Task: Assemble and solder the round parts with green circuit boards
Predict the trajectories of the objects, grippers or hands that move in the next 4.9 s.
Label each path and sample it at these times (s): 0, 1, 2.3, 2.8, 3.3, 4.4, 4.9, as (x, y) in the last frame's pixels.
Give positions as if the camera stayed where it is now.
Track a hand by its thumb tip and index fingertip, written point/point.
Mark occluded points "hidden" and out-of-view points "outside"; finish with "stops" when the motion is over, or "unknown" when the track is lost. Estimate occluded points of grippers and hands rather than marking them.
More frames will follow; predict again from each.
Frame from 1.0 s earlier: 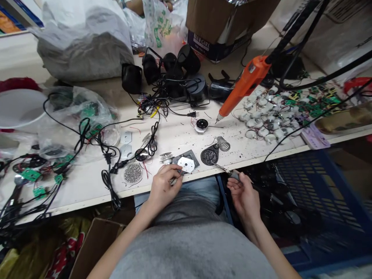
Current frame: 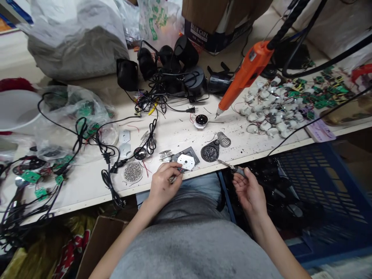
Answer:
black soldering iron: (243, 174) (244, 203) (256, 190) (252, 195) (242, 174) (243, 188) (243, 188)
right hand: (243, 166)/(239, 171) (229, 188)/(225, 183) (237, 178)/(238, 172) (232, 182)/(233, 174) (242, 169)/(241, 172) (226, 177)/(224, 169) (226, 176)/(225, 169)

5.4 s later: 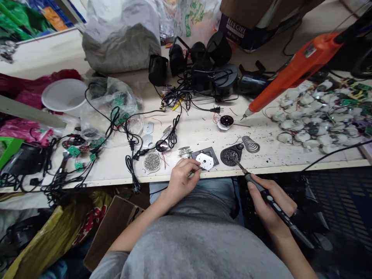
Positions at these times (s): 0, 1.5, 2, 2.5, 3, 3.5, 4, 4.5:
black soldering iron: (269, 199) (222, 179) (255, 211) (250, 210) (248, 209) (247, 212) (271, 211) (268, 199)
right hand: (249, 184)/(249, 175) (207, 168)/(206, 160) (236, 194)/(227, 185) (231, 194)/(222, 187) (230, 193)/(221, 187) (227, 193)/(219, 190) (247, 191)/(242, 182) (249, 183)/(245, 173)

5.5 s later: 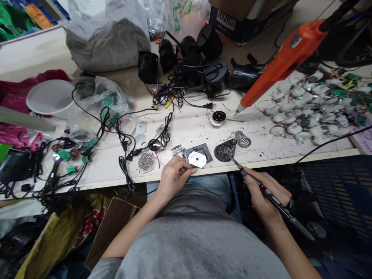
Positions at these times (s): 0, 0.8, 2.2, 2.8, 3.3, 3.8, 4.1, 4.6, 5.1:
black soldering iron: (269, 195) (235, 193) (244, 201) (242, 200) (238, 199) (236, 202) (243, 202) (237, 200) (243, 202)
right hand: (247, 177)/(244, 168) (218, 179)/(211, 169) (225, 187)/(217, 180) (223, 186)/(215, 179) (220, 185)/(212, 180) (219, 186)/(211, 183) (225, 186)/(216, 182) (219, 185)/(211, 180) (224, 186)/(215, 181)

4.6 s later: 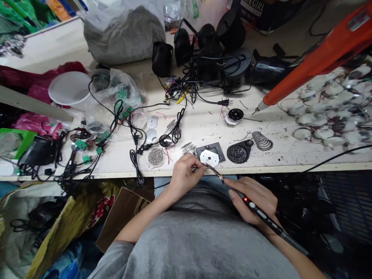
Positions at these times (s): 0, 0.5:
black soldering iron: (252, 205) (259, 209)

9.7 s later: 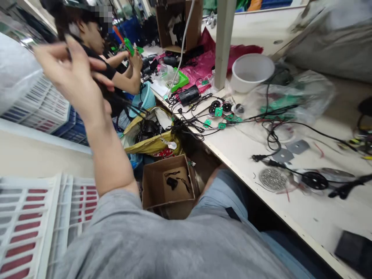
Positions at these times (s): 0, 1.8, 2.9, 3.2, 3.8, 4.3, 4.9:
round black and white part with wired green board: hidden (346, 197) (348, 210) (335, 213) (334, 211) (353, 227) outside

